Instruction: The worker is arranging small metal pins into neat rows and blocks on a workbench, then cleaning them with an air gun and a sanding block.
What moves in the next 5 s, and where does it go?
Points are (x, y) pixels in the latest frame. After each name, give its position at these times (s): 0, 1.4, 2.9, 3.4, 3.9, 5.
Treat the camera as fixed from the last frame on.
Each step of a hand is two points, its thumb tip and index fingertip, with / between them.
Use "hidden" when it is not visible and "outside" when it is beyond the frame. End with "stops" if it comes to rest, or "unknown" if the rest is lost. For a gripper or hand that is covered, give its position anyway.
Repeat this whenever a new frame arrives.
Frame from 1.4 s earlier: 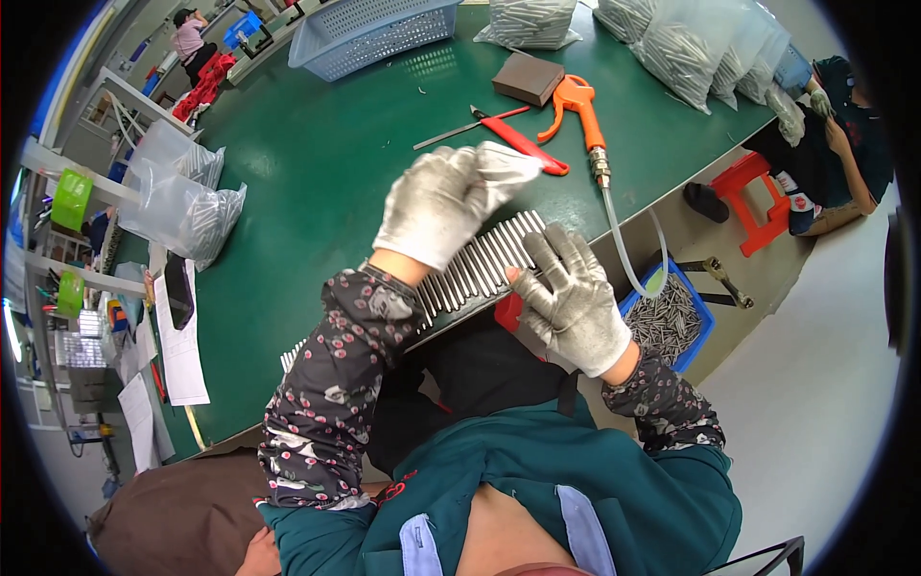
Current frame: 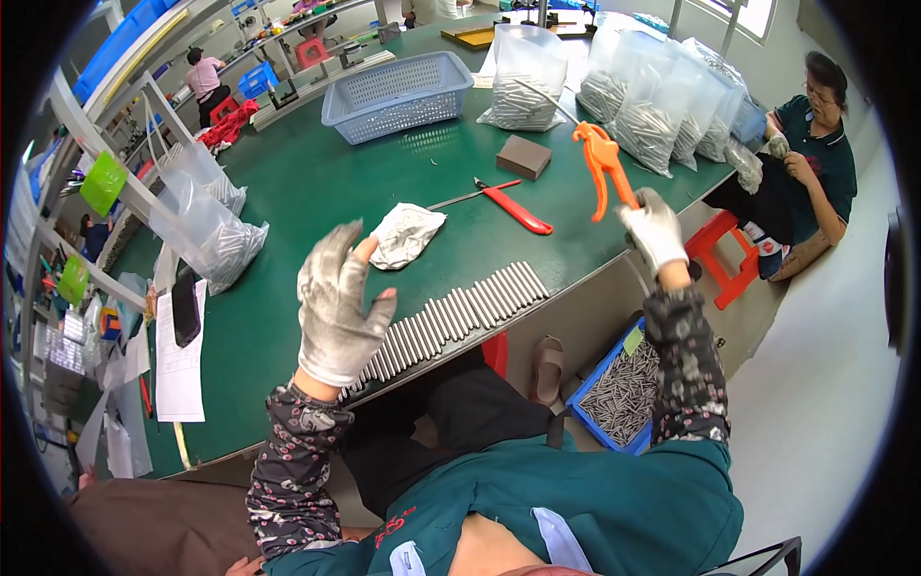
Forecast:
orange air gun: (603, 158) (624, 376) (616, 386) (591, 401) (581, 405) (567, 406)
left hand: (380, 295)/(373, 233) (509, 349)/(538, 261) (513, 346)/(538, 260) (481, 367)/(504, 274) (483, 365)/(505, 274) unknown
right hand: (616, 211)/(625, 213) (610, 412)/(608, 401) (602, 423)/(600, 414) (582, 434)/(581, 421) (574, 437)/(574, 417) (565, 436)/(563, 423)

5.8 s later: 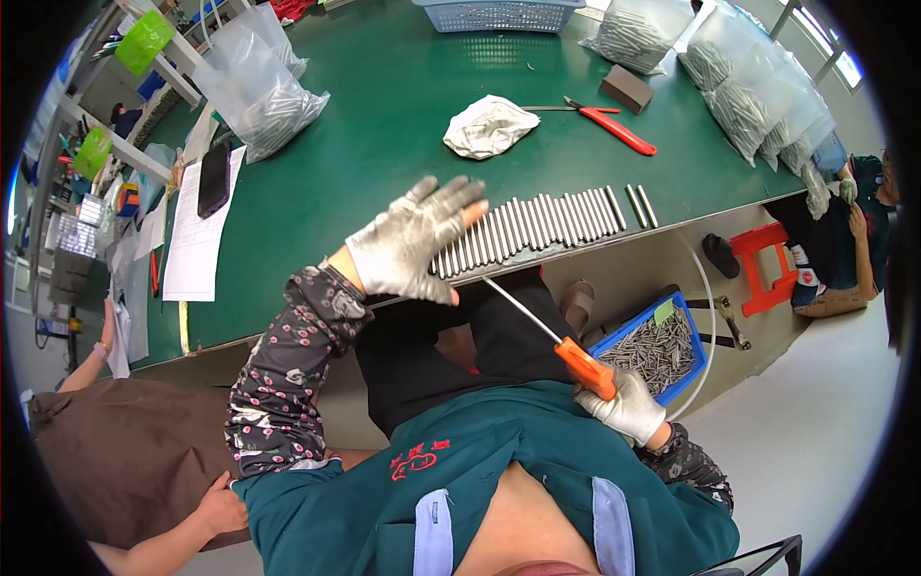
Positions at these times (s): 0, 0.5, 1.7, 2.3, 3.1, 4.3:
orange air gun: (584, 367) (582, 360) (565, 350) (543, 361) (521, 353) (545, 351)
left hand: (461, 308)/(486, 198) (459, 312)/(490, 214) (419, 318)/(439, 221) (419, 318)/(441, 220) (390, 334)/(394, 237) (413, 303)/(405, 215)
right hand: (580, 396)/(581, 378) (577, 390)/(576, 367) (561, 384)/(558, 360) (551, 384)/(547, 357) (531, 386)/(523, 361) (549, 380)/(546, 358)

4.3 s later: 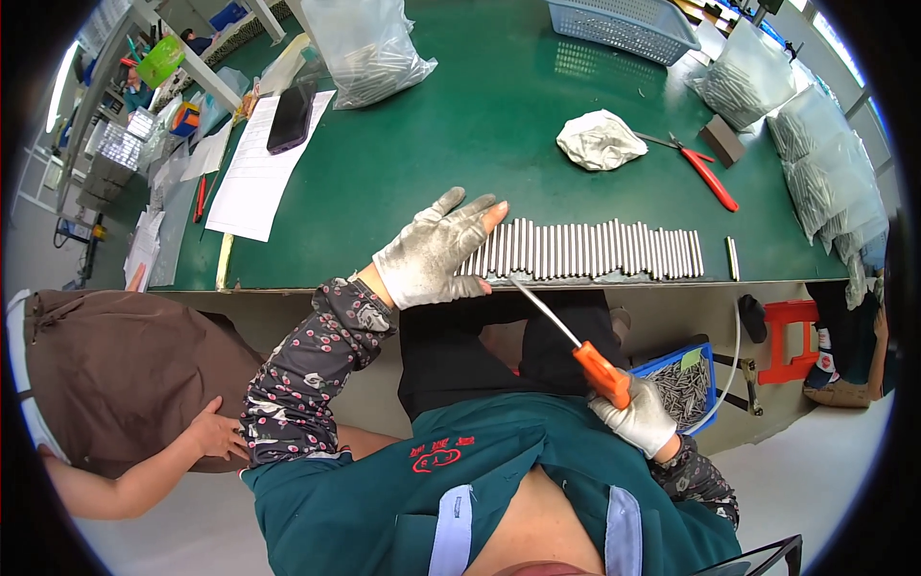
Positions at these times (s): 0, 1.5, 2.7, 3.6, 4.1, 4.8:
orange air gun: (602, 373) (786, 217) (763, 199) stops
bunch of metal pins: (511, 248) (511, 248) (511, 248) (520, 253) (488, 252) (505, 250)
pair of metal pins: (731, 258) (731, 258) (716, 245) (702, 259) hidden hidden
left hand: (485, 295)/(503, 207) (446, 315)/(449, 213) (444, 308)/(438, 211) (442, 306)/(439, 211) (593, 297)/(599, 203) (604, 289)/(609, 222)
right hand: (593, 401)/(593, 379) (771, 247)/(766, 244) (713, 259)/(717, 254) (678, 292)/(684, 232) (621, 297)/(627, 218) (626, 304)/(640, 237)

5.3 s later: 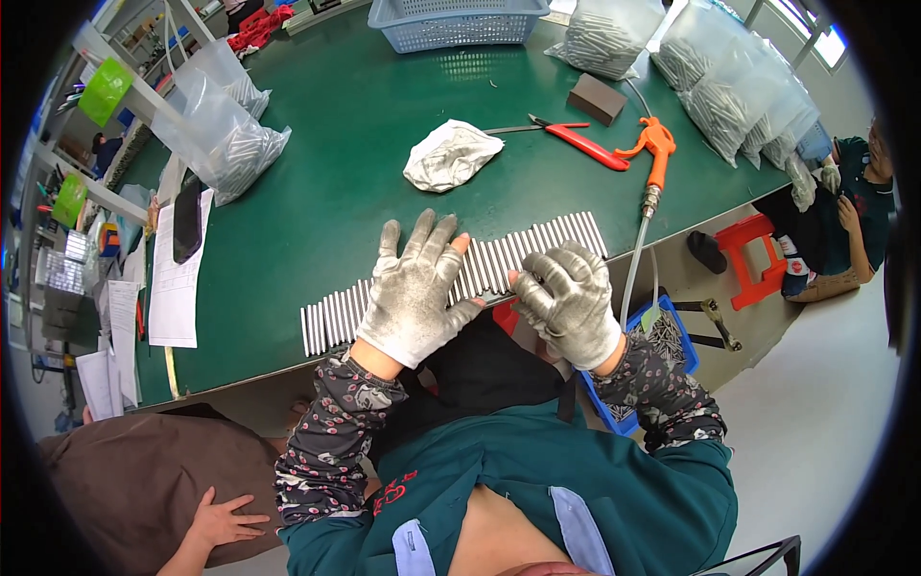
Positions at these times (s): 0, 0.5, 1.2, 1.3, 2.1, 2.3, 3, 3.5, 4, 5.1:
bunch of metal pins: (357, 310) (357, 310) (357, 310) (357, 310) (357, 310) (357, 310) (394, 298) (409, 295) (379, 305) (347, 317)
single metal pin: hidden (518, 270) (433, 224) (426, 223) (495, 230) (528, 244) hidden hidden hidden hidden
left hand: (476, 303)/(462, 240) (473, 277)/(472, 222) (413, 228)/(414, 219) (414, 230)/(415, 222) (428, 246)/(424, 205) (373, 257)/(357, 221) (382, 351)/(341, 269) (422, 330)/(396, 247) (382, 375)/(363, 283) (311, 350)/(288, 326)
right hand: (521, 310)/(516, 283) (530, 288)/(535, 280) (420, 239)/(425, 222) (421, 235)/(428, 225) (525, 242)/(521, 228) (552, 265)/(553, 261) (517, 316)/(519, 270) (466, 355)/(447, 306) (444, 365)/(417, 309) (397, 283)/(392, 245)

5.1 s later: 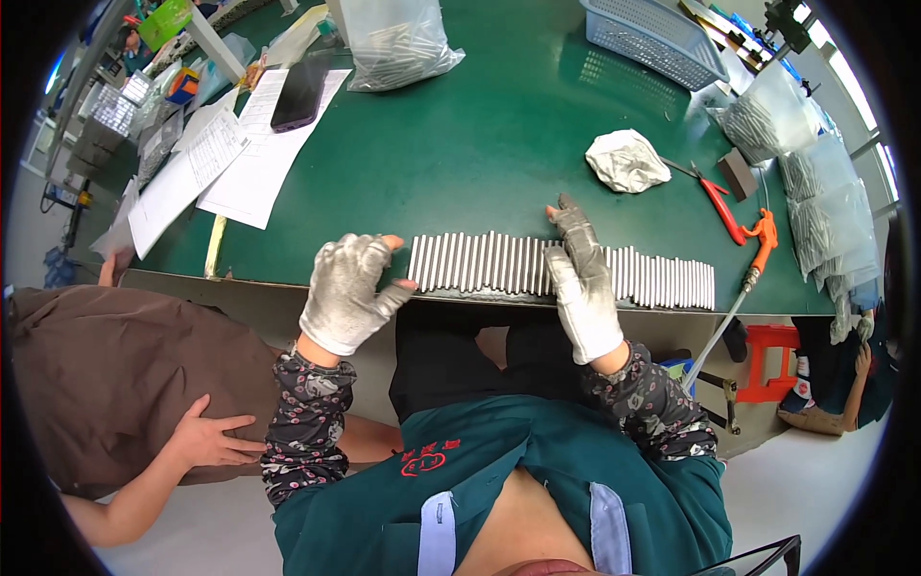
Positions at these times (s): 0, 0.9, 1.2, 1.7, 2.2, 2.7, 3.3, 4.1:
bunch of metal pins: (482, 264) (485, 260) (469, 277) (484, 302) (497, 322) (496, 311) (523, 196) (507, 192)
left hand: (408, 281)/(397, 246) (487, 296)/(488, 262) (470, 307)/(459, 281) (467, 266)/(531, 273) (490, 290)/(532, 279) (523, 331)/(524, 308) (531, 225)/(521, 182) (532, 227)/(499, 123)
right hand: (548, 251)/(550, 213) (488, 261)/(483, 233) (484, 260)/(479, 241) (481, 298)/(478, 280) (501, 283)/(484, 284) (522, 275)/(481, 260) (516, 213)/(527, 173) (515, 198)/(506, 185)

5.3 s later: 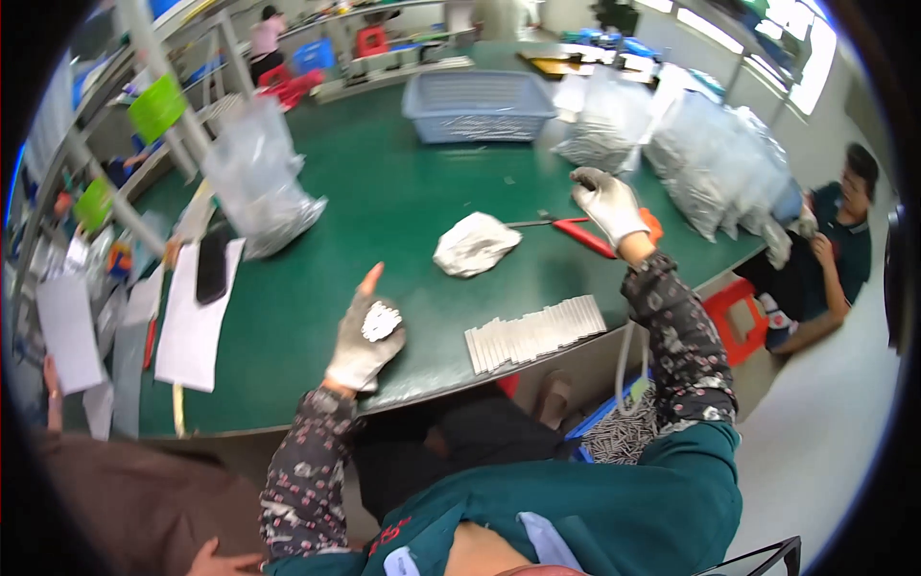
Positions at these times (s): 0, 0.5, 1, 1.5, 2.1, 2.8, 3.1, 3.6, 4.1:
orange air gun: (651, 225) (651, 225) (651, 225) (651, 225) (651, 225) (652, 226) (707, 229) (635, 339) (599, 347)
brown sanding block: hidden (589, 190) (423, 237) (432, 225) (528, 200) (566, 206) stops
bunch of metal pins: (380, 321) (377, 330) (401, 309) (402, 307) (401, 309) (382, 315) (393, 312) (365, 305) (349, 304)
left hand: (397, 336)/(370, 266) (402, 344)/(359, 268) (418, 333)/(371, 255) (418, 330)/(367, 254) (415, 332)/(375, 256) (402, 332)/(362, 257) (411, 332)/(396, 279) (381, 300)/(357, 283) (363, 300)/(340, 285)
right hand: (573, 190)/(572, 177) (593, 206)/(597, 183) (429, 284)/(417, 240) (438, 258)/(430, 224) (523, 225)/(528, 195) (650, 250)/(659, 257) (693, 268)/(688, 256) (641, 370)/(610, 351) (605, 380)/(575, 359)

